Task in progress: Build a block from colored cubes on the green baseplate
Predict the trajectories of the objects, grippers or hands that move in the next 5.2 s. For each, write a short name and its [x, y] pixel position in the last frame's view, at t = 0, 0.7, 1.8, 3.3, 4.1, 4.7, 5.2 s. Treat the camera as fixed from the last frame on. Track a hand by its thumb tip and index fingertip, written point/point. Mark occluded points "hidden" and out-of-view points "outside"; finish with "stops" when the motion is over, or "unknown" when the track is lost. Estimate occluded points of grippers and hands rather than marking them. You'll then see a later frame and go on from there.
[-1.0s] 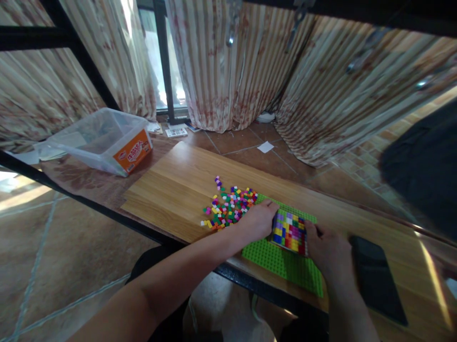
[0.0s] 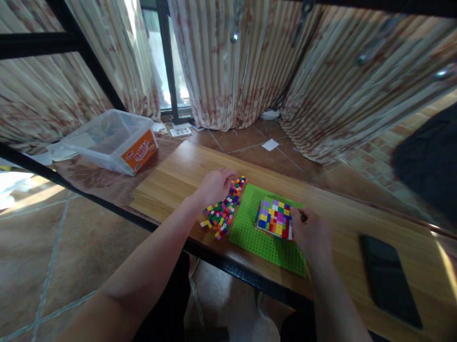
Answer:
small red cube: hidden hidden [259, 213] [265, 213] [238, 217] [236, 213] [237, 212]
left hand: [230, 181]/[237, 178] [220, 185]/[226, 183] [261, 217]/[261, 218] [267, 217]/[267, 215] [233, 201]/[243, 204] [224, 212]/[233, 210] [227, 211]/[232, 208]
right hand: [292, 208]/[291, 213] [235, 236]/[231, 231] [254, 221]/[263, 200] [268, 217]/[264, 216] [241, 219]/[235, 216] stops

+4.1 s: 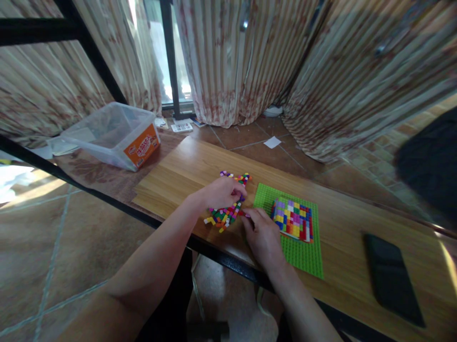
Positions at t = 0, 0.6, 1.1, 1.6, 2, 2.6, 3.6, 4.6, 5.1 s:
small red cube: [242, 215] [240, 210] [242, 209] [250, 206] [256, 208] [248, 214] hidden hidden hidden
small yellow cube: hidden hidden hidden [246, 198] [252, 203] [247, 201] [256, 209] hidden hidden
left hand: [237, 198]/[247, 201] [227, 209]/[237, 207] [231, 208]/[236, 206] [250, 206]/[251, 203] [258, 211]/[256, 209] [249, 206]/[249, 204] [259, 215]/[261, 212] [230, 197]/[239, 198] [214, 184]/[222, 182]
right hand: [246, 217]/[239, 213] [244, 217]/[238, 210] [244, 217]/[237, 213] [250, 211]/[248, 208] [256, 212]/[251, 217] [250, 216]/[245, 214] [259, 216]/[253, 227] [243, 214]/[246, 218] [246, 217]/[241, 208]

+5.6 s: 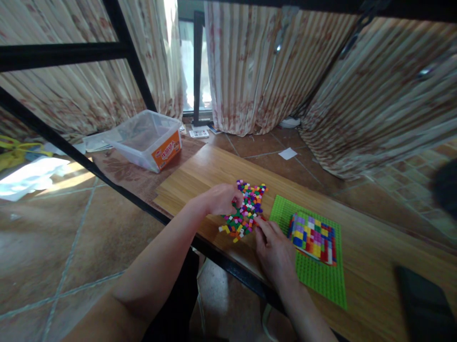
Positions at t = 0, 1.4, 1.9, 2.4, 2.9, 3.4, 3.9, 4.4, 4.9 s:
small green cube: hidden [265, 219] [259, 222] [254, 221] hidden hidden hidden hidden hidden
left hand: [234, 211]/[238, 211] [264, 223]/[264, 221] [256, 218]/[257, 217] [239, 211]/[247, 212] [223, 188]/[230, 184] [231, 196]/[236, 196] [260, 213]/[263, 216] [270, 219]/[269, 221] [256, 216]/[262, 216]
right hand: [259, 229]/[253, 220] [264, 224]/[260, 223] [259, 226]/[254, 224] [258, 224]/[254, 220] [257, 226]/[253, 221] [256, 227]/[252, 220] [271, 218]/[267, 213] [274, 219]/[270, 217] [263, 223]/[259, 220]

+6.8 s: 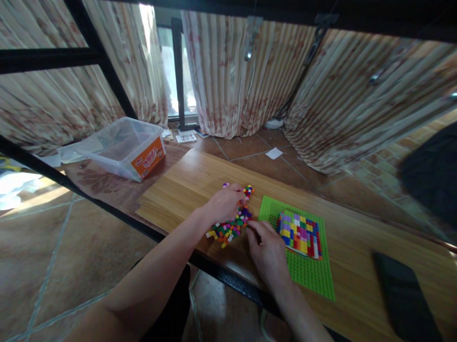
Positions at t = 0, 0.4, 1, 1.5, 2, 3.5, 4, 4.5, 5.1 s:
small yellow cube: hidden hidden [224, 245] [224, 245] hidden [290, 215] [298, 210] [289, 210] [288, 210]
left hand: [238, 207]/[243, 208] [225, 195]/[237, 188] [221, 193]/[232, 186] [216, 188]/[222, 184] [216, 189]/[223, 186] [287, 220]/[289, 222] [275, 216]/[282, 213] [281, 223]/[290, 213] [281, 225]/[293, 217]
right hand: [252, 229]/[244, 225] [251, 230]/[244, 226] [252, 233]/[244, 228] [236, 250]/[226, 244] [228, 246]/[221, 245] [297, 218]/[289, 215] [301, 211]/[295, 210] [291, 210]/[286, 211] [289, 210]/[283, 211]

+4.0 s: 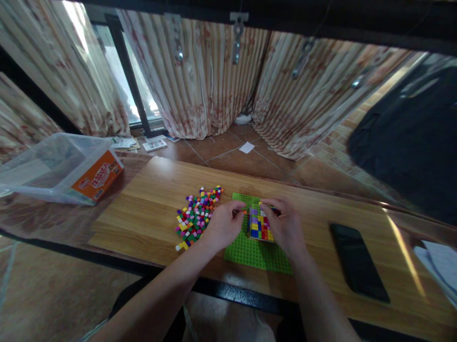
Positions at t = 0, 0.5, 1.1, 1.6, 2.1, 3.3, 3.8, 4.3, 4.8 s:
left hand: [242, 214]/[249, 209] [249, 219]/[257, 207] [249, 221]/[259, 211] [248, 220]/[258, 211] [247, 209]/[251, 196] [248, 219]/[256, 204] [248, 220]/[256, 204] [245, 210]/[248, 197] [248, 211]/[251, 196]
right hand: [263, 204]/[259, 204] [256, 204]/[253, 206] [254, 205]/[251, 206] [255, 206]/[252, 206] [251, 209]/[249, 204] [259, 206]/[254, 206] [257, 206]/[253, 207] [263, 206]/[258, 202] [254, 209]/[250, 207]

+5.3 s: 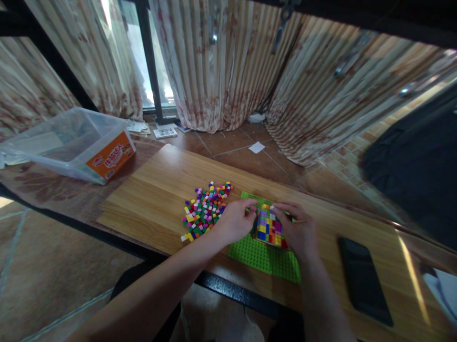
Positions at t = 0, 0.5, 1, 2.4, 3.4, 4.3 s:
small white cube: hidden hidden hidden hidden [258, 214] [270, 207]
left hand: [253, 213]/[260, 204] [256, 222]/[267, 211] [255, 222]/[266, 209] [215, 196]/[219, 197] [261, 218]/[258, 217] [251, 214]/[254, 215]
right hand: [274, 208]/[272, 207] [271, 209]/[269, 207] [271, 209]/[267, 208] [275, 209]/[270, 208] [261, 219]/[254, 213] [273, 208]/[271, 207]

